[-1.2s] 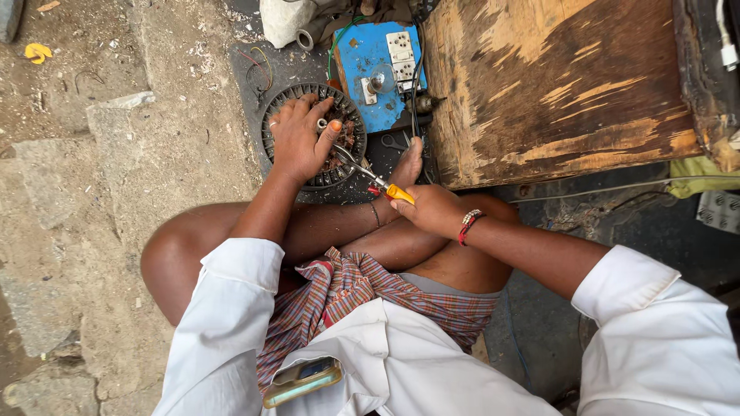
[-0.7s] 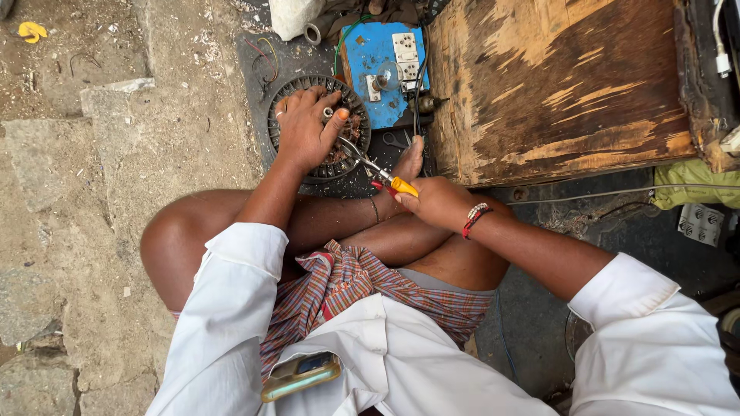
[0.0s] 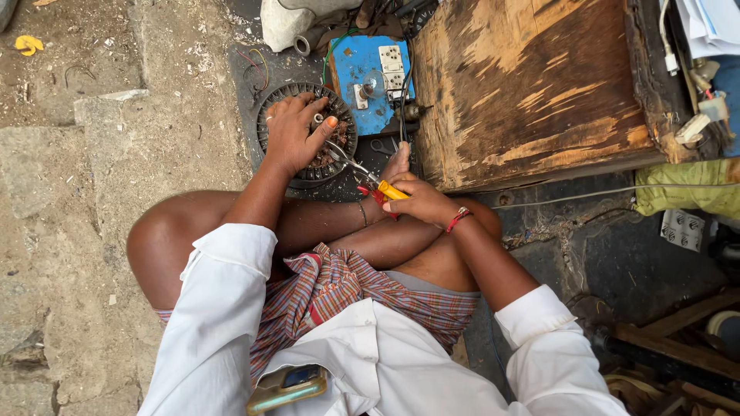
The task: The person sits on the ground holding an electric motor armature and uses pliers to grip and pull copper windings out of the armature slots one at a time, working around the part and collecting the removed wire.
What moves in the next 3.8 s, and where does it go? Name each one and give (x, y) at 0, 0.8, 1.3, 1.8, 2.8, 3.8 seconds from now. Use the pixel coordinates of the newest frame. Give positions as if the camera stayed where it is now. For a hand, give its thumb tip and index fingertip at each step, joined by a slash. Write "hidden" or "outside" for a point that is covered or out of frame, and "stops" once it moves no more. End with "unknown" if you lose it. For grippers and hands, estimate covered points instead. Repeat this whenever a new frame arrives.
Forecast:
yellow and red handled pliers: (375, 180) (382, 182) (380, 181) (385, 174) (395, 158) (390, 168)
left hand: (353, 105)/(336, 78) (350, 106)/(340, 100) (304, 77)/(323, 74) (302, 123)/(294, 87) (344, 160)/(309, 81) (348, 109)/(337, 93)
right hand: (380, 207)/(381, 196) (386, 214)/(382, 205) (380, 174)/(369, 177) (395, 179)/(386, 190) (412, 181)/(415, 162) (393, 190)/(398, 184)

